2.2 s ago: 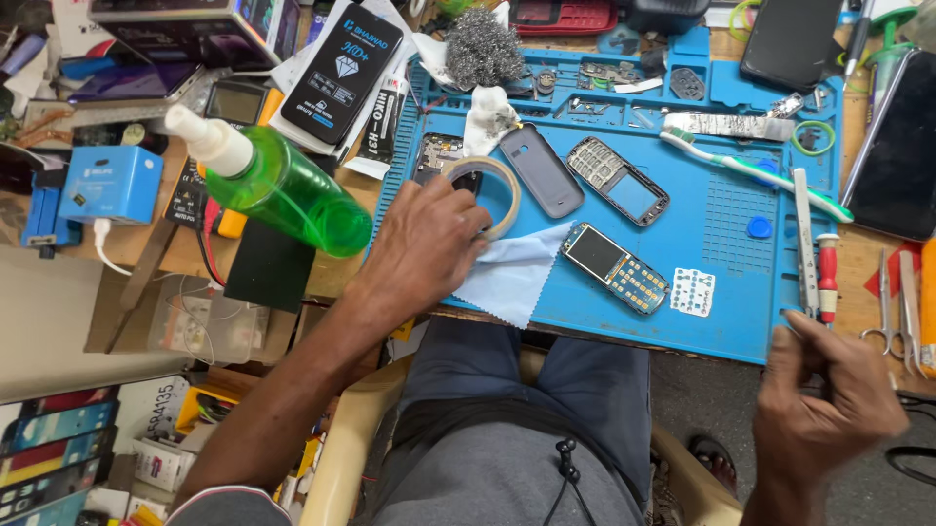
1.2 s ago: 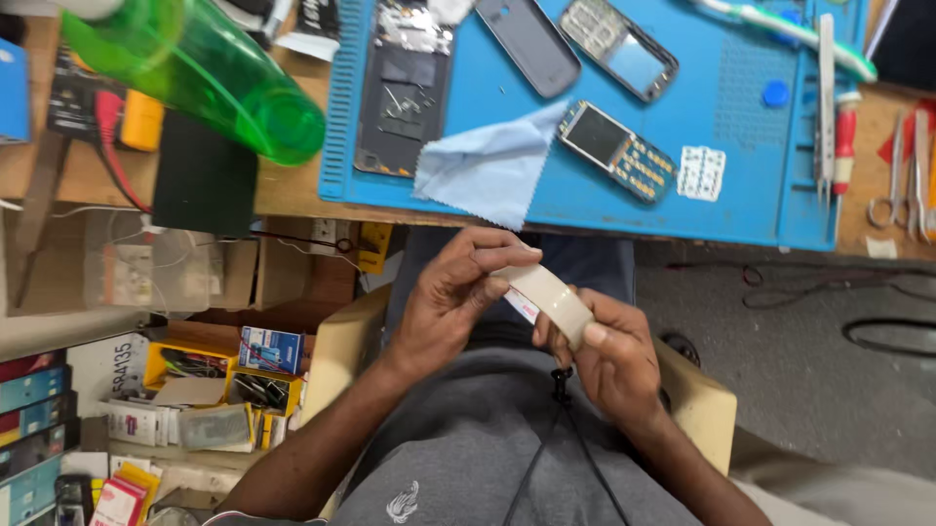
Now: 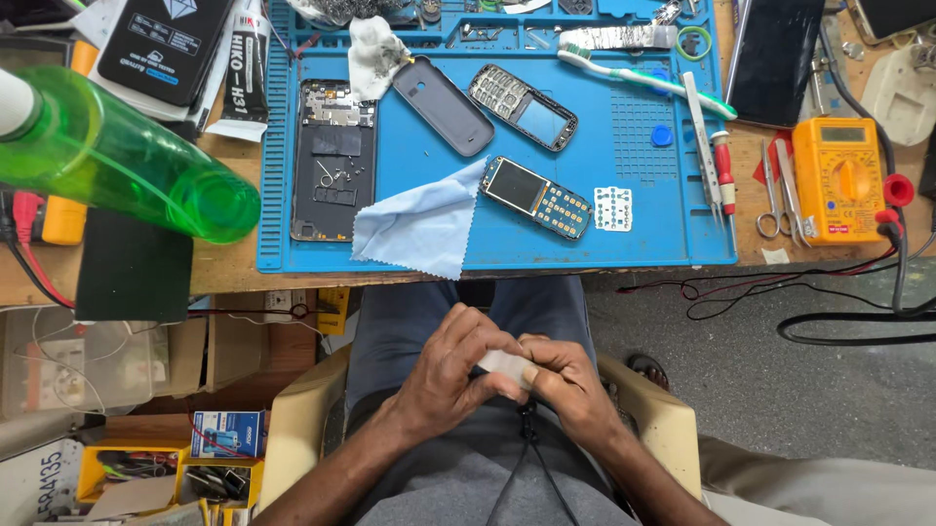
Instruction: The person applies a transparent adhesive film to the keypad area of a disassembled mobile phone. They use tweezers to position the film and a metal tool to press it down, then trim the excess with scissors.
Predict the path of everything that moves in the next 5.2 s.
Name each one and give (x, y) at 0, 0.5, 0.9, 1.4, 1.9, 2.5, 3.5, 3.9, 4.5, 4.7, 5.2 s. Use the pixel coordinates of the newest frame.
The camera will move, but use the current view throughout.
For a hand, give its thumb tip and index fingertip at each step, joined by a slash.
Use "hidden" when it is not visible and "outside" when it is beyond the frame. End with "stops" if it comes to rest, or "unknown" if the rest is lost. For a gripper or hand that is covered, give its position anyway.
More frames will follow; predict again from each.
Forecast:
roll of clear adhesive tape: (506, 368) (504, 362) (509, 350) (506, 347) (509, 354) (505, 345) (506, 353) stops
left hand: (515, 397)/(511, 349) (503, 377)/(504, 344) (489, 356)/(498, 329) (494, 358)/(500, 328) (515, 380)/(514, 341) (482, 348)/(496, 324) (489, 354)/(500, 337) stops
right hand: (526, 374)/(516, 388) (539, 372)/(518, 380) (552, 362)/(528, 372) (546, 360)/(524, 370) (537, 360)/(522, 371) (548, 355)/(527, 363) (548, 365)/(514, 351) (546, 361)/(518, 354) (538, 367)/(515, 353) (538, 370)/(516, 355) (544, 376)/(515, 355)

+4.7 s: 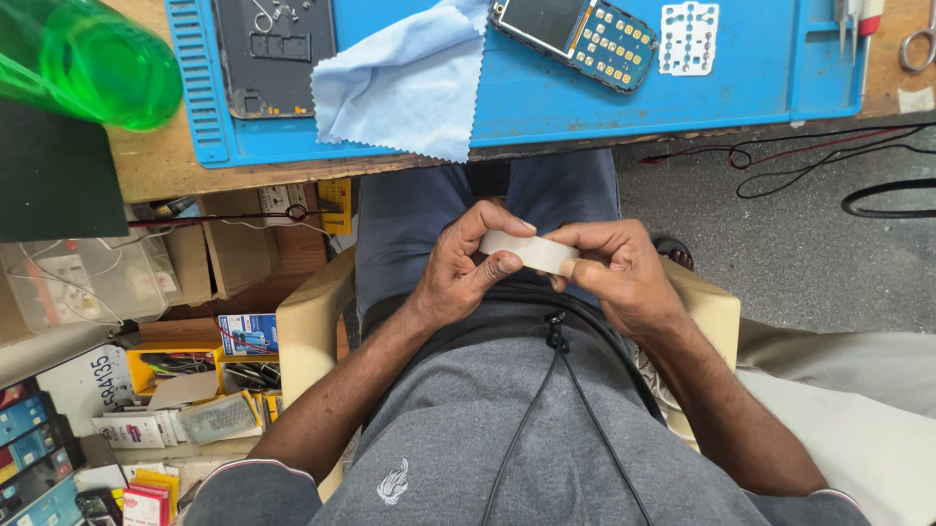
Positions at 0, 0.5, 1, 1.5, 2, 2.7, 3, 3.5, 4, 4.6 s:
roll of clear adhesive tape: (528, 253) (528, 249) (529, 252) (527, 257) (528, 256) (528, 251) (525, 250) (523, 247) (521, 242) (521, 235)
left hand: (513, 262)/(526, 237) (510, 259)/(523, 234) (514, 264)/(525, 240) (519, 267)/(527, 243) (517, 266)/(528, 241) (514, 263)/(524, 238) (511, 260)/(522, 236) (507, 256)/(518, 233) (519, 265)/(516, 234) (550, 278)/(534, 255)
right hand: (564, 270)/(537, 252) (572, 276)/(536, 252) (568, 264)/(537, 255) (575, 262)/(538, 255) (582, 262)/(540, 253) (566, 273)/(534, 251) (562, 273)/(534, 250) (561, 276)/(533, 246) (583, 263)/(571, 220) (564, 243)/(574, 237)

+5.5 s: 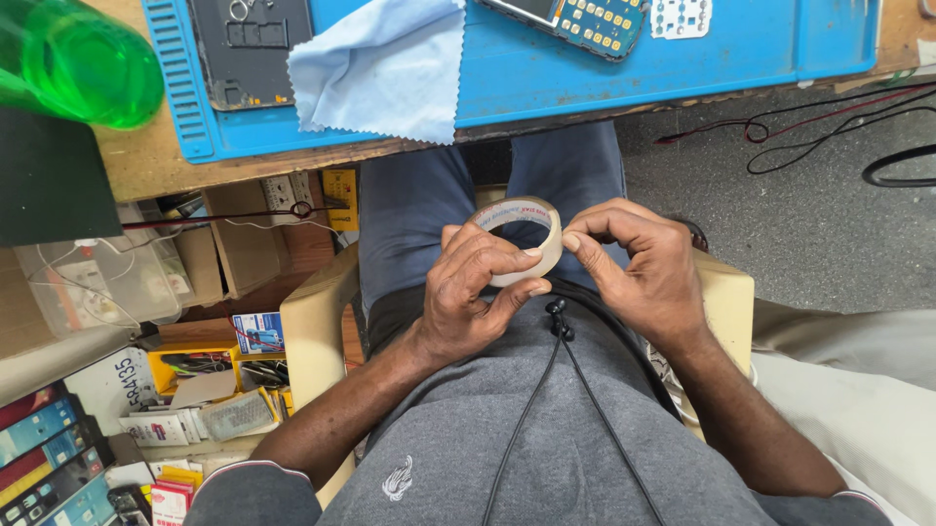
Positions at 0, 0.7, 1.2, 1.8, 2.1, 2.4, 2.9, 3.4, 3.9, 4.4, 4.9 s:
roll of clear adhesive tape: (516, 241) (523, 249) (505, 234) (509, 237) (492, 228) (494, 231) (490, 231) (502, 231) (503, 233) (511, 235) (503, 235)
left hand: (549, 294)/(533, 267) (559, 310)/(541, 280) (569, 307)/(548, 280) (556, 310)/(532, 273) (544, 297)/(520, 264) (555, 305)/(533, 271) (556, 304)/(538, 274) (542, 301)/(516, 258) (548, 297)/(520, 260) (542, 296)/(516, 254) (515, 300)/(490, 257)
right hand: (567, 240)/(568, 235) (583, 238)/(582, 235) (590, 236)/(590, 219) (585, 230)/(587, 227) (580, 234)/(572, 216) (572, 231)/(586, 229) (572, 235)/(576, 223) (580, 226)/(573, 229) (578, 232)/(581, 229) (595, 231)/(586, 213) (594, 204)/(583, 207)

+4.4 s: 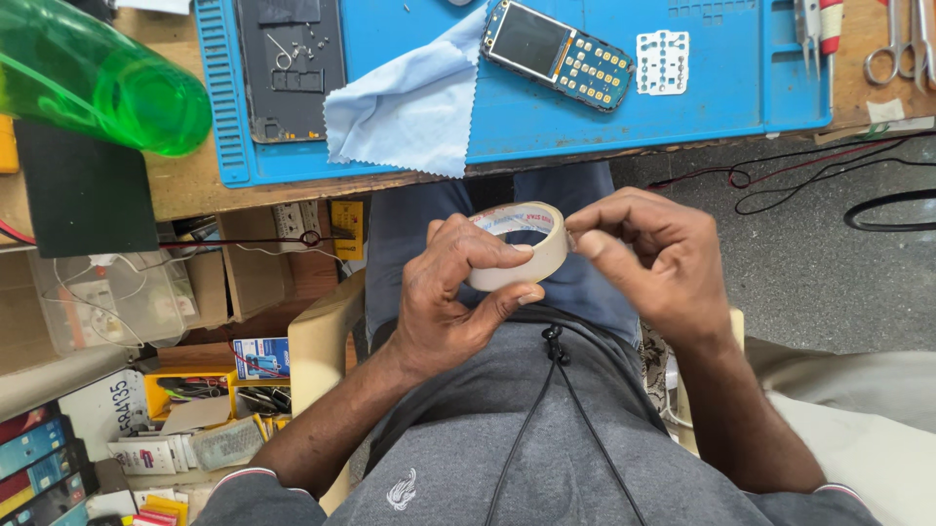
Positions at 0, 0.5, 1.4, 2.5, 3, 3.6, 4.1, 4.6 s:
roll of clear adhesive tape: (515, 245) (508, 245) (482, 283) (470, 260) (467, 251) (470, 230) (505, 194) (486, 183)
left hand: (541, 298)/(519, 260) (518, 300)/(497, 262) (423, 232)/(522, 187) (474, 272)/(471, 253) (471, 263)/(470, 243) (485, 253)/(488, 216) (486, 250)/(504, 148) (462, 235)/(496, 152)
right hand: (587, 245)/(580, 229) (586, 222)/(577, 224) (569, 320)/(571, 283) (547, 259)/(549, 215) (562, 224)/(550, 206) (564, 212)/(563, 194) (579, 165)/(587, 130) (642, 23)/outside

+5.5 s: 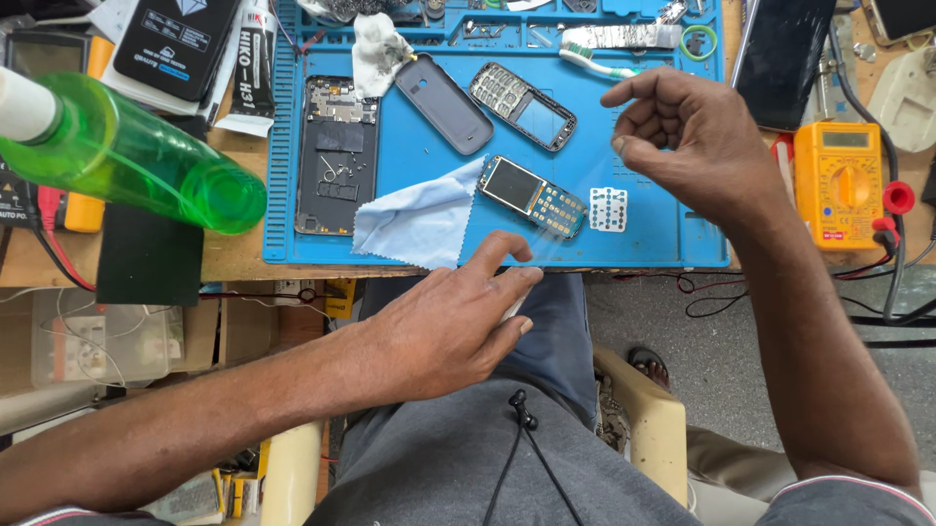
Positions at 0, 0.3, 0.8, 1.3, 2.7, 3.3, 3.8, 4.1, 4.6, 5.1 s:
roll of clear adhesive tape: (506, 302) (503, 302) (511, 310) (515, 297) (525, 287) (528, 280) (527, 281) (522, 284) (517, 284) (511, 290)
left hand: (522, 326)/(529, 278) (535, 338)/(541, 273) (536, 359)/(549, 263) (544, 302)/(539, 252) (555, 311)/(538, 248) (560, 315)/(541, 244) (557, 326)/(544, 243) (552, 307)/(541, 238) (545, 293)/(536, 248) (534, 357)/(544, 230)
right hand: (614, 142)/(609, 103) (655, 120)/(657, 70) (635, 109)/(645, 92) (606, 128)/(612, 117) (591, 154)/(601, 144) (590, 151)/(604, 146) (597, 150)/(614, 133) (594, 154)/(607, 141) (592, 156)/(602, 144) (627, 145)/(654, 135)

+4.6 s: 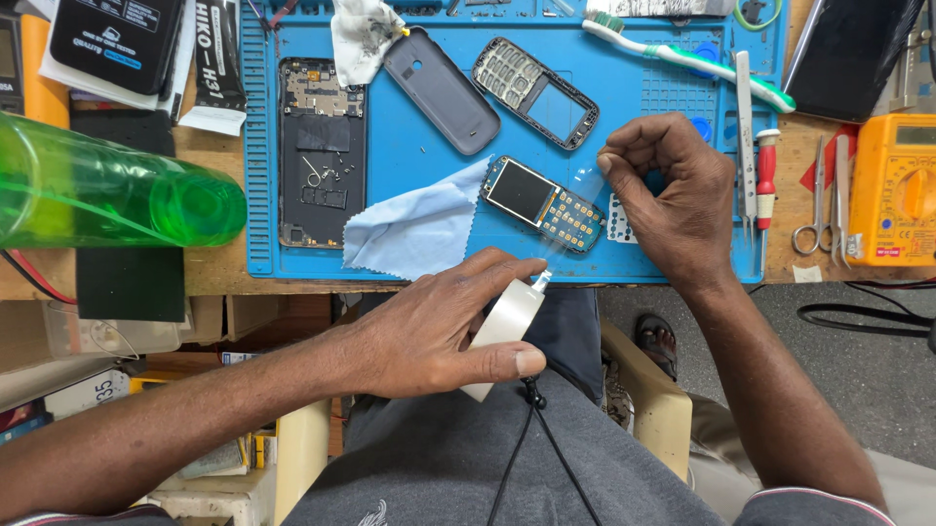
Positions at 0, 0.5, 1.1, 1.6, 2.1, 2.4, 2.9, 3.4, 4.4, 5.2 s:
roll of clear adhesive tape: (500, 336) (484, 372) (353, 304) (380, 282) (367, 270) (369, 263) (359, 258) stops
long metal tweezers: (746, 139) (746, 139) (746, 139) (746, 139) (746, 139) (746, 139) (746, 139) (746, 139) (754, 129) (611, 466)
left hand: (529, 361)/(529, 272) (507, 453)/(533, 282) (392, 362)/(374, 224) (397, 336)/(408, 215) (360, 312)/(411, 208) (353, 297)/(427, 219) (525, 416)/(525, 400) (553, 363)/(556, 352) (563, 353)/(562, 351) (562, 352)/(565, 350)
right hand: (604, 159)/(618, 147) (648, 159)/(684, 151) (653, 186)/(710, 137) (680, 199)/(740, 178) (651, 243)/(691, 228) (612, 306)/(644, 304) (583, 332)/(607, 355) (561, 349)/(567, 371) (742, 181)/(771, 179) (554, 380)/(566, 383)

